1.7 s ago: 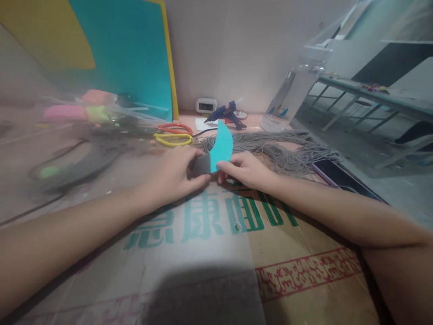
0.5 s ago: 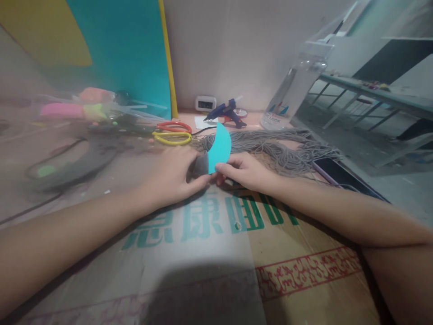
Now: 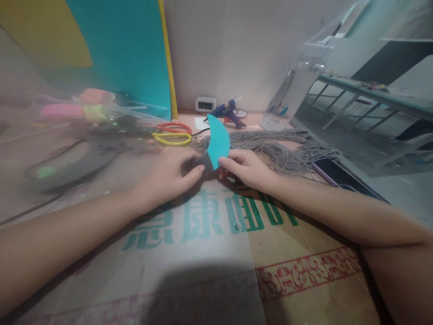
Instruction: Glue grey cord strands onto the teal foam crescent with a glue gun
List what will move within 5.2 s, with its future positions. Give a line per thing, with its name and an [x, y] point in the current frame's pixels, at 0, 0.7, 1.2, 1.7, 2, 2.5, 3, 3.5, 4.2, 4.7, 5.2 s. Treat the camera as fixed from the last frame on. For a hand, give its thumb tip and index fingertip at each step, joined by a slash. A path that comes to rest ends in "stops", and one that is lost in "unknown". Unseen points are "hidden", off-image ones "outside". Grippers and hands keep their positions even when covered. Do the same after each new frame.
teal foam crescent partly wrapped in grey cord: [216, 153] [218, 170] [217, 167] [217, 163] [215, 166] [213, 171] [219, 160] [216, 162] [215, 162] [210, 158] [211, 158]
grey cord strand: [227, 179] [219, 157] [219, 162] [218, 190] [215, 193] [219, 198] [222, 188] [217, 191] [215, 191] [207, 183] [208, 184]
left hand: [204, 167]/[201, 168] [202, 159]/[205, 156] [203, 161]/[205, 155] [200, 160]/[202, 151] [202, 160]/[202, 157] [199, 151]/[198, 163] [201, 158]/[193, 172] [201, 153]/[197, 164] [202, 156]/[196, 168] [186, 137]/[196, 145] [197, 148]/[195, 144]
right hand: [218, 161]/[222, 176] [222, 160]/[213, 151] [231, 148]/[222, 152] [225, 157]/[223, 153] [221, 160]/[224, 168] [221, 162]/[223, 170] [226, 152]/[229, 163] [223, 155]/[227, 166] [224, 153]/[234, 167] [220, 162]/[222, 170] [220, 162]/[222, 169]

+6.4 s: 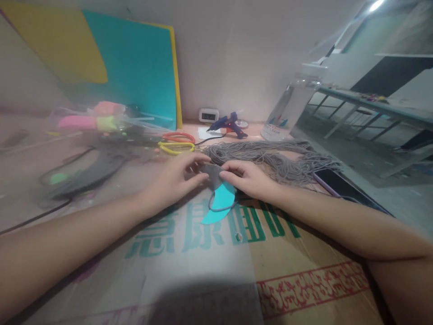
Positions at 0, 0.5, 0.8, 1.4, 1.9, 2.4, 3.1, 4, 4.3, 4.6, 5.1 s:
teal foam crescent partly wrapped in grey cord: [220, 186] [221, 183] [223, 189] [220, 192] [220, 192] [223, 189] [224, 185] [224, 186] [224, 182] [227, 178] [227, 178]
grey cord strand: [215, 209] [215, 207] [217, 213] [216, 214] [215, 215] [216, 212] [218, 205] [222, 197] [222, 196] [220, 199] [220, 201]
left hand: [209, 174]/[211, 164] [205, 170]/[202, 167] [208, 175]/[208, 172] [207, 174]/[205, 174] [203, 173]/[200, 176] [197, 161]/[197, 164] [195, 166]/[197, 164] [209, 184]/[211, 187] [210, 187]/[209, 192] [207, 174]/[202, 178] [204, 170]/[203, 171]
right hand: [220, 174]/[222, 181] [220, 178]/[210, 171] [219, 179]/[213, 180] [218, 183]/[211, 181] [217, 183]/[209, 180] [218, 179]/[210, 175] [221, 171]/[210, 169] [221, 170]/[210, 163] [223, 164]/[214, 158] [228, 160]/[221, 157] [226, 162]/[220, 160]

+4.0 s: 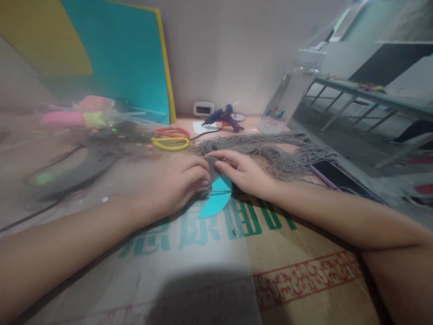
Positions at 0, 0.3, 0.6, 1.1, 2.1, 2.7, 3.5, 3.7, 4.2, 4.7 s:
teal foam crescent partly wrapped in grey cord: [219, 181] [220, 176] [223, 172] [222, 173] [221, 176] [221, 179] [216, 171] [215, 168] [212, 168] [210, 170]
grey cord strand: [218, 192] [218, 191] [216, 194] [216, 196] [215, 200] [216, 204] [216, 198] [214, 196] [215, 197] [210, 186]
left hand: [204, 180]/[207, 183] [205, 183]/[204, 187] [202, 169]/[197, 174] [199, 166]/[198, 167] [201, 163]/[198, 162] [204, 169]/[202, 168] [201, 164]/[196, 171] stops
right hand: [216, 164]/[205, 158] [219, 159]/[209, 153] [223, 154]/[216, 152] [221, 156]/[215, 154] [218, 160]/[212, 160] [216, 164]/[209, 164] [213, 166]/[220, 174] [214, 167]/[222, 174] [217, 164]/[216, 168] [247, 129]/[244, 125]

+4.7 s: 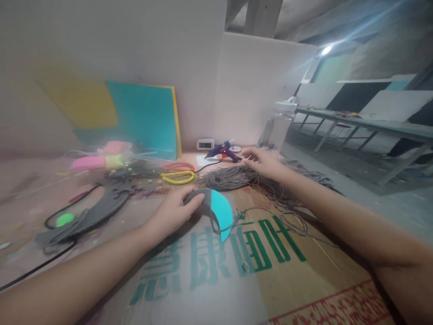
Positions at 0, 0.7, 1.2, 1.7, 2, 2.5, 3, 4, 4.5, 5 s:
teal foam crescent partly wrapped in grey cord: [215, 201] [216, 201] [214, 194] [209, 190] [209, 189] [209, 190] [209, 191] [210, 193] stops
dark blue glue gun: [222, 150] [222, 147] [247, 157] [246, 194] [244, 195] [244, 199] [243, 200] [243, 197] stops
left hand: [205, 195]/[200, 204] [206, 195]/[201, 205] [202, 191]/[197, 204] [198, 188]/[190, 201] [198, 188]/[191, 198] [199, 188]/[191, 198] [199, 189]/[193, 198] [200, 190]/[194, 199] [201, 190]/[197, 199] [201, 192]/[198, 199]
right hand: [244, 161]/[241, 157] [224, 156]/[225, 156] [237, 169]/[236, 172] [239, 201]/[250, 203] [237, 204]/[251, 203] [234, 207]/[245, 204] [233, 209]/[245, 204] [234, 206]/[246, 203] stops

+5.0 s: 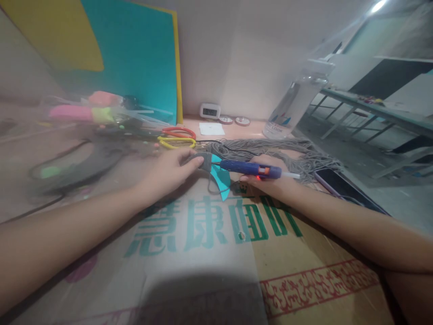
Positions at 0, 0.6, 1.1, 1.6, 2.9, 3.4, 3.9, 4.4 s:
teal foam crescent partly wrapped in grey cord: [214, 164] [215, 167] [215, 169] [218, 170] [216, 159] [209, 137] [209, 145] [216, 167]
dark blue glue gun: [250, 169] [251, 167] [251, 166] [258, 153] [229, 120] stops
grey cord strand: [215, 192] [215, 192] [215, 192] [215, 192] [215, 192] [227, 155] [217, 164] [223, 166]
left hand: [203, 160]/[198, 168] [205, 161]/[201, 168] [205, 162]/[201, 169] [206, 162]/[204, 168] [204, 158]/[200, 163] [194, 148]/[192, 148] [194, 149]/[192, 149] [203, 163]/[204, 161]
right hand: [238, 176]/[252, 177] [239, 174]/[254, 175] [239, 173]/[253, 174] [247, 158]/[253, 166] [234, 127]/[237, 123] [234, 157]/[236, 163] [222, 180]/[214, 180] [235, 160]/[227, 164]

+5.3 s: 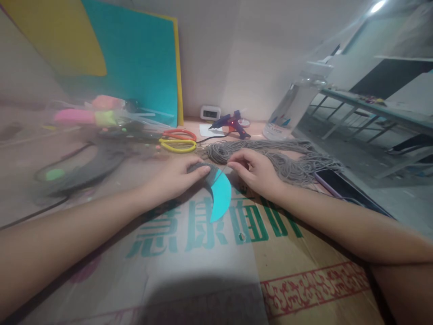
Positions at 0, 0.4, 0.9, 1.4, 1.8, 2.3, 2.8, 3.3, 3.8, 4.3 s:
teal foam crescent partly wrapped in grey cord: [217, 181] [217, 183] [217, 185] [223, 190] [226, 191] [222, 167] [223, 175] [220, 176] stops
grey cord strand: [219, 173] [221, 173] [223, 174] [224, 178] [225, 180] [218, 164] [219, 172] hidden hidden hidden
left hand: [210, 168]/[208, 176] [211, 170]/[208, 177] [212, 172]/[206, 181] [216, 180]/[208, 188] [218, 182]/[209, 190] [209, 165]/[200, 175] [214, 175]/[202, 186] [215, 176]/[212, 179] [216, 178]/[207, 182] [215, 175]/[207, 180]
right hand: [229, 164]/[229, 165] [228, 165]/[229, 166] [227, 166]/[227, 168] [225, 171]/[225, 172] [223, 171]/[224, 173] [230, 166]/[233, 175] [225, 171]/[224, 175] [223, 173]/[226, 182] stops

